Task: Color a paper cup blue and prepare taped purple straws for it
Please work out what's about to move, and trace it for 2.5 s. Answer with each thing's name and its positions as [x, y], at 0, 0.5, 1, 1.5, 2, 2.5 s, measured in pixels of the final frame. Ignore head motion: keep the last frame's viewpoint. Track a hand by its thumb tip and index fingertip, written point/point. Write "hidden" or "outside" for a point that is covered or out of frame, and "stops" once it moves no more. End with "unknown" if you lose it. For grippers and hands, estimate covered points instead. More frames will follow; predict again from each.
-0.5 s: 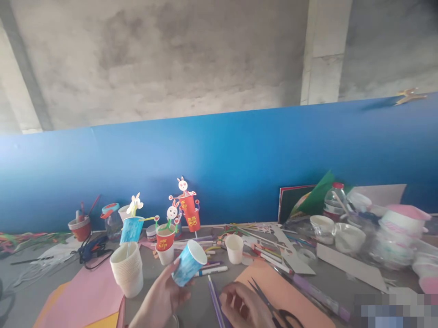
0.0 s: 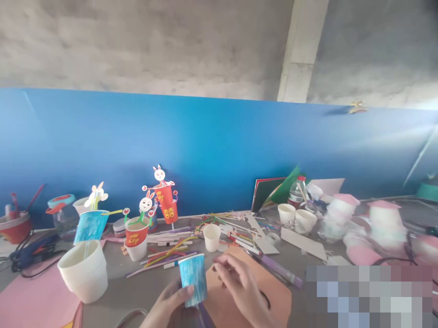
blue-colored paper cup: [193, 280] [192, 280] [188, 275] [181, 254] [182, 262] [186, 273]
black-handled scissors: [264, 298] [242, 290] [254, 266] [219, 270] hidden hidden
left hand: [194, 285]/[203, 275] [191, 280]/[198, 279] [186, 273]/[190, 281] [176, 248]/[184, 257] [180, 256]/[187, 262] [185, 264]/[198, 273]
right hand: [219, 265]/[215, 268] [255, 297]/[245, 294] [261, 270]/[256, 266] [234, 263]/[222, 249] unknown

